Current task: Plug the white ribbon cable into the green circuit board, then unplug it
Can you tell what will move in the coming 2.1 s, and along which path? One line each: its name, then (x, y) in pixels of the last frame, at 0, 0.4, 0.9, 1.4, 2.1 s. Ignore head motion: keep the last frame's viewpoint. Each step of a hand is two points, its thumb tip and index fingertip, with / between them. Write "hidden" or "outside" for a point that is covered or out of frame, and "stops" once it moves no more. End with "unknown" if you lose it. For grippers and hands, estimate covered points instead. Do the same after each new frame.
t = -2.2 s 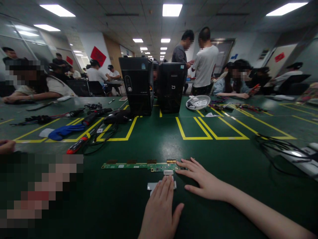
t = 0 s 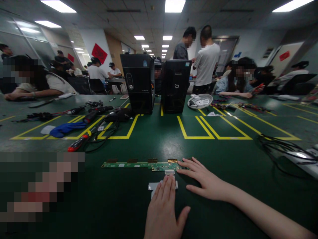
white ribbon cable: (156, 188) (155, 187) (153, 186) (157, 198) (157, 198)
left hand: (186, 206)/(175, 179) (184, 204)/(174, 179) (182, 202)/(175, 178) (121, 188)/(124, 178) (124, 188)/(128, 177)

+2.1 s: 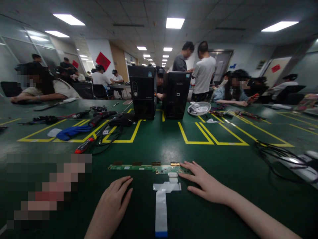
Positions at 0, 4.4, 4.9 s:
white ribbon cable: (161, 199) (161, 199) (247, 165)
long green circuit board: (156, 168) (256, 158) (256, 158)

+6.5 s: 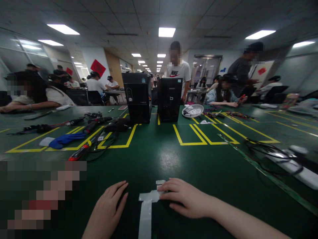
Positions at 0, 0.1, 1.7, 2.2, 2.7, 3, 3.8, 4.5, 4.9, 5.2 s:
white ribbon cable: (148, 204) (148, 204) (148, 205) (148, 205) (148, 205) (148, 205) (156, 197) (151, 187) (152, 193) (152, 193)
long green circuit board: (255, 164) (255, 164) hidden hidden hidden (161, 166) (151, 167) (151, 167) (151, 169) (149, 170)
left hand: (125, 194)/(127, 185) (125, 194)/(127, 185) (125, 194)/(128, 184) (125, 194)/(128, 185) (126, 193)/(128, 184) (125, 194)/(128, 185) (151, 202)/(156, 190) (178, 206)/(171, 182) (180, 213)/(172, 187) (180, 214)/(172, 187)

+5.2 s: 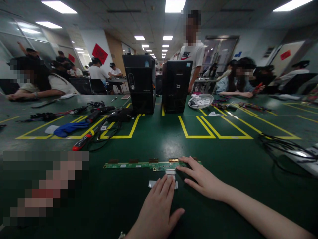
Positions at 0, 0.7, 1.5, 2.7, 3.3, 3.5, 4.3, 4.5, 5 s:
white ribbon cable: (155, 185) (155, 186) (155, 187) (154, 186) (154, 185) (154, 185) (175, 184) stops

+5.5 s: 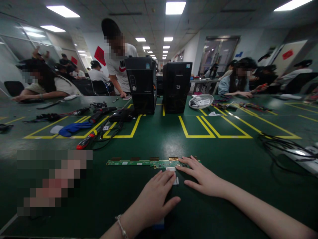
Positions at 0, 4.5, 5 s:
white ribbon cable: (176, 181) (250, 162) (250, 162)
left hand: (180, 199)/(177, 176) (125, 185)/(127, 176) (125, 184)/(127, 175)

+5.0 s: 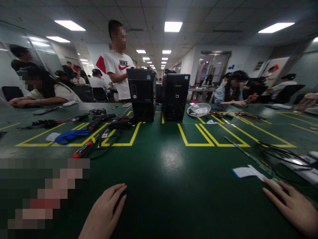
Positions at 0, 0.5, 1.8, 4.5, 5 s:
white ribbon cable: (251, 172) (251, 172) (239, 197) (153, 203) (153, 203)

